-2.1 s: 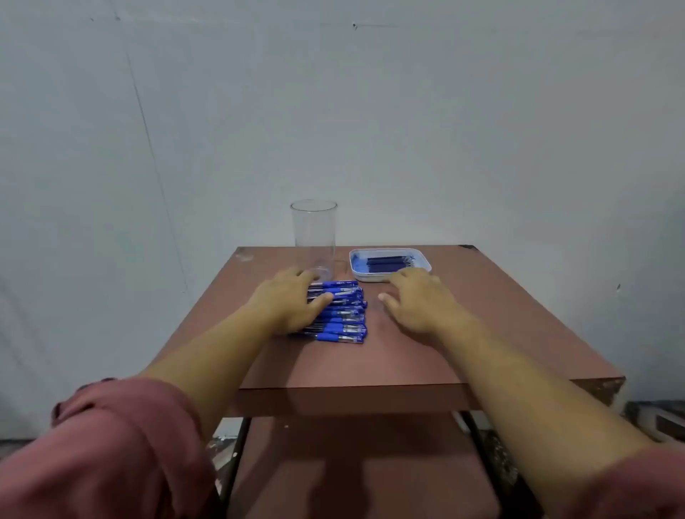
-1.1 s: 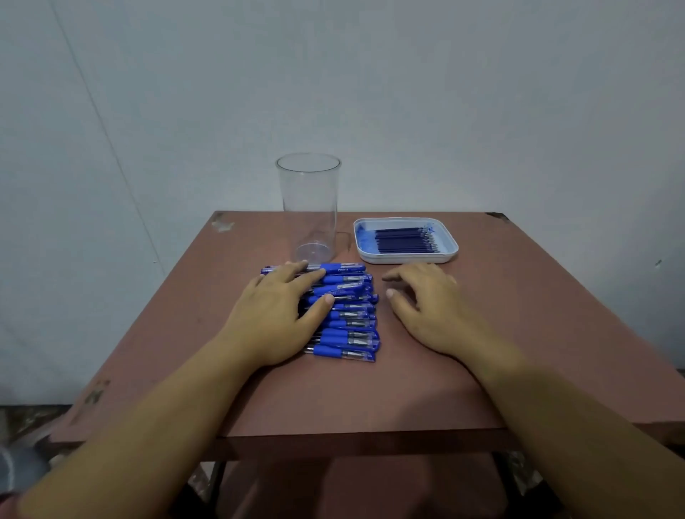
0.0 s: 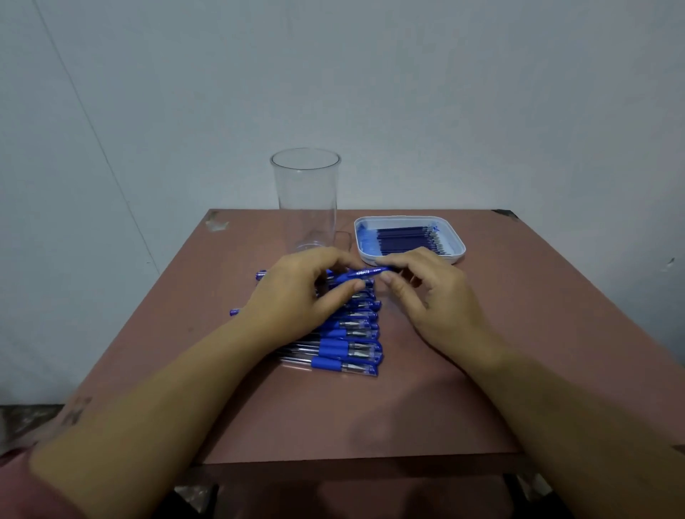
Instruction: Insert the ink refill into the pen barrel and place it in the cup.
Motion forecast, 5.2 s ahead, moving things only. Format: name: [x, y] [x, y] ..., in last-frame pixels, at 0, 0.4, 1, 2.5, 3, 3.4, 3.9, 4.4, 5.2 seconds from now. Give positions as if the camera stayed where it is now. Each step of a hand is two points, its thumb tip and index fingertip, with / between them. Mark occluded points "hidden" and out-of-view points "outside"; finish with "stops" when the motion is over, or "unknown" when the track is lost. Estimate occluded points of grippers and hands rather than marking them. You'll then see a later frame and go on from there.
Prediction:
blue gel pen barrel: [334, 280] [330, 281] [333, 282] [344, 288] [344, 288] [343, 287] [341, 287] [346, 288] [332, 282]
clear pen cap with blue clip: [369, 272] [367, 276] [390, 274] [401, 325] stops
metal pen tip cone: hidden hidden [363, 279] [387, 284] [387, 283] [383, 283] [385, 285] [388, 285] [395, 306]
left hand: [361, 283]/[366, 268] [358, 279]/[356, 269] [354, 283]/[355, 277] [356, 289]/[369, 269] [355, 290]/[366, 268] [356, 289]/[366, 269] [355, 291]/[366, 271] [356, 290]/[369, 274] [343, 284]/[354, 267]
right hand: [386, 272]/[379, 257] [382, 275]/[380, 263] [402, 274]/[396, 266] [390, 288]/[386, 272] [390, 284]/[386, 266] [390, 279]/[382, 276] [386, 291]/[382, 273] [392, 286]/[386, 275] [400, 300]/[378, 297]

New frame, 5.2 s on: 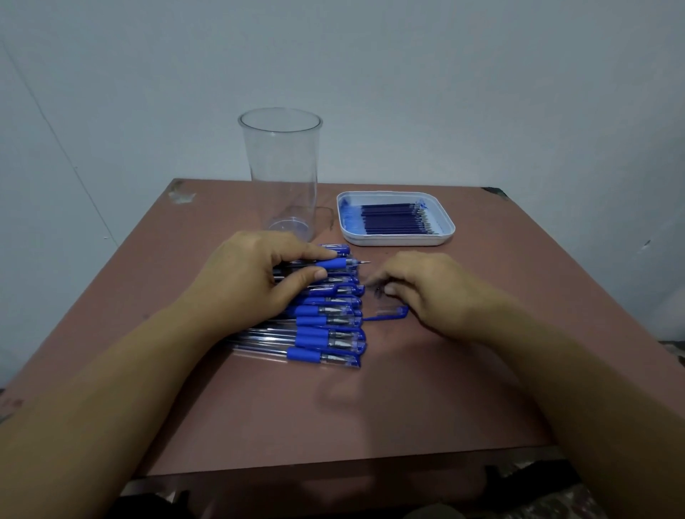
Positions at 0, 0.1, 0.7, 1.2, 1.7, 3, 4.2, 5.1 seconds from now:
blue gel pen barrel: [310, 264] [310, 264] [317, 258] [313, 262] [300, 255] [301, 253] [298, 245] [295, 246]
blue ink refill: [362, 262] [363, 262] [370, 255] [378, 261] [403, 254] [401, 274] stops
left hand: [324, 267]/[336, 248] [324, 268]/[337, 248] [334, 262]/[347, 243] [328, 267]/[340, 248] [314, 258]/[324, 241] [315, 257]/[327, 241] [312, 248]/[322, 227] [312, 248]/[321, 227]
right hand: [385, 284]/[362, 281] [391, 279]/[368, 273] [378, 260]/[373, 252] [391, 266]/[387, 252] [421, 255]/[415, 249] [405, 233]/[399, 218] [413, 252]/[413, 246] [409, 257]/[408, 252]

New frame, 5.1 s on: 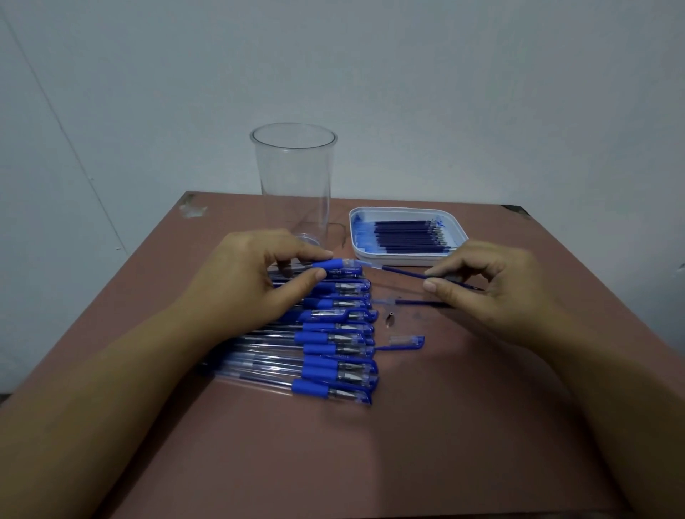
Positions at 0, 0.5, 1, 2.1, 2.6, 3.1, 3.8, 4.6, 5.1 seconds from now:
blue gel pen barrel: [305, 268] [316, 284] [316, 279] [317, 277] [326, 282] [325, 280] [328, 282] [333, 280] [334, 278]
metal pen tip cone: [390, 319] [390, 319] [390, 319] [404, 279] [386, 283] [385, 280] [386, 282] [375, 278] [380, 278]
blue ink refill: [420, 276] [399, 285] [380, 278] [371, 275] [376, 280] hidden hidden hidden hidden
left hand: [323, 271]/[334, 248] [336, 286]/[344, 268] [336, 283]/[348, 262] [335, 281]/[348, 262] [345, 285]/[355, 266] [344, 284]/[354, 266] [348, 286]/[359, 265] [351, 278]/[351, 268] [353, 277]/[356, 265]
right hand: [427, 283]/[426, 276] [403, 288]/[399, 277] [400, 281]/[397, 272] [399, 284]/[400, 280] [385, 289]/[382, 275] [384, 289]/[382, 275] [381, 289]/[378, 264] [382, 277]/[381, 270] [378, 282]/[378, 263]

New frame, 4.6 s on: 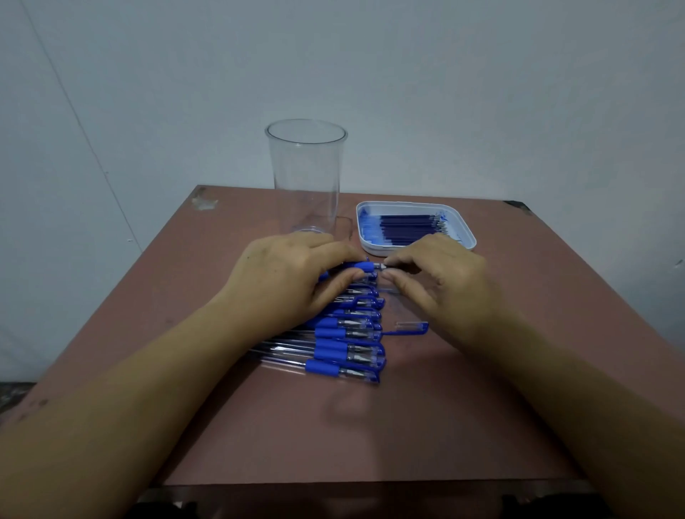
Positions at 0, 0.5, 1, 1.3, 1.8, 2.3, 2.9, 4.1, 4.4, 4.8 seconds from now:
blue gel pen barrel: [342, 269] [342, 266] [344, 271] [334, 268] [325, 269] [336, 275] [332, 268] [320, 173] [315, 191] [315, 191]
clear pen cap with blue clip: [408, 329] [408, 329] [408, 329] [408, 329] [411, 290] [392, 275] [384, 267] [336, 143] [330, 162] [330, 162]
left hand: [360, 266]/[360, 257] [362, 265]/[365, 255] [364, 273]/[369, 259] [355, 270]/[359, 256] [348, 273]/[351, 256] [360, 278]/[360, 263] [353, 270]/[355, 257] [311, 192]/[278, 118] [311, 194]/[277, 119] [339, 293]/[317, 220]
right hand: [389, 266]/[388, 259] [385, 271]/[385, 253] [391, 272]/[389, 269] [394, 299]/[394, 281] [418, 290]/[420, 284] [392, 278]/[388, 270] [380, 273]/[376, 264] [343, 125]/[343, 119] [338, 137]/[336, 125] [366, 265]/[360, 252]

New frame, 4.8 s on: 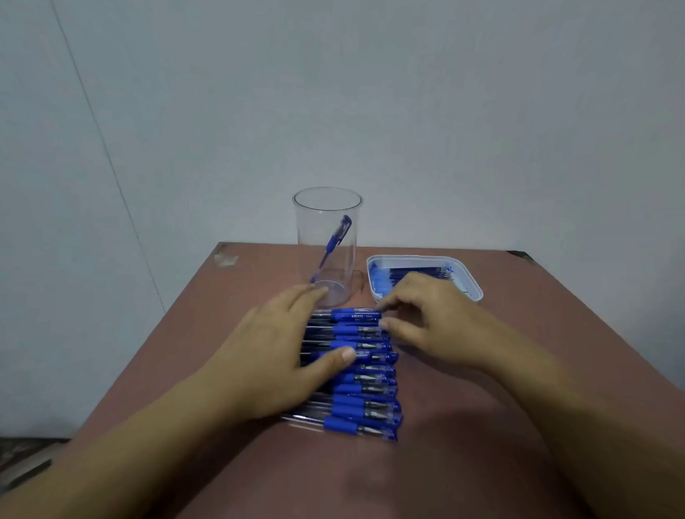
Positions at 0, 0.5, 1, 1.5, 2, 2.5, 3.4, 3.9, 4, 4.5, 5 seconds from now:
blue gel pen barrel: [326, 315] [326, 315] [378, 320] [378, 331] [362, 329] [344, 317] [362, 330] stops
clear pen cap with blue clip: [366, 315] [366, 315] [413, 314] [412, 325] [427, 320] [427, 370] [429, 375] stops
left hand: [355, 350]/[333, 279] [357, 375]/[334, 300] [383, 324]/[394, 308] [380, 330]/[396, 308] [360, 327]/[387, 319] [361, 322]/[366, 303] [376, 332]/[383, 317] stops
right hand: [379, 320]/[372, 307] [375, 326]/[372, 317] [422, 316]/[413, 311] [414, 326]/[409, 318] [437, 319]/[432, 313] [430, 371]/[432, 365] [410, 326]/[404, 322] [402, 332]/[397, 320] [401, 335]/[400, 315] [401, 327]/[395, 320] [397, 330]/[396, 317]

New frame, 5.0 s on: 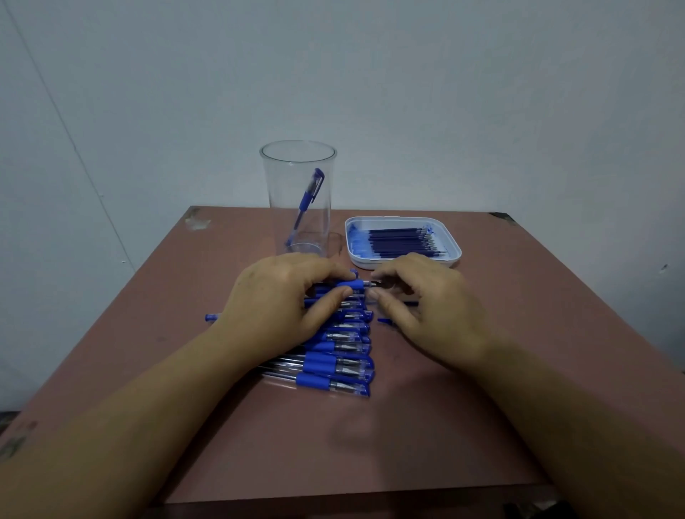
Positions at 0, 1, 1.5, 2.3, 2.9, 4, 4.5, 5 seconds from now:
blue gel pen barrel: [332, 286] [331, 283] [326, 281] [333, 282] [339, 287] [322, 274] stops
metal pen tip cone: [372, 282] [383, 279] [382, 307] stops
blue ink refill: hidden [371, 279] [366, 278] [384, 280] [406, 286] [413, 282] stops
blue ink refill: hidden hidden hidden hidden hidden hidden [395, 252] [403, 234]
left hand: [349, 286]/[353, 273] [343, 282]/[349, 270] [335, 282]/[341, 268] [342, 286]/[348, 271] [351, 290]/[357, 276] [333, 277]/[336, 260] stops
right hand: [372, 286]/[371, 274] [385, 282]/[376, 271] [387, 303]/[366, 299] [398, 281]/[397, 268] [382, 293]/[380, 277] [420, 239]/[412, 235] [401, 253]/[396, 251] [406, 240]/[407, 233]

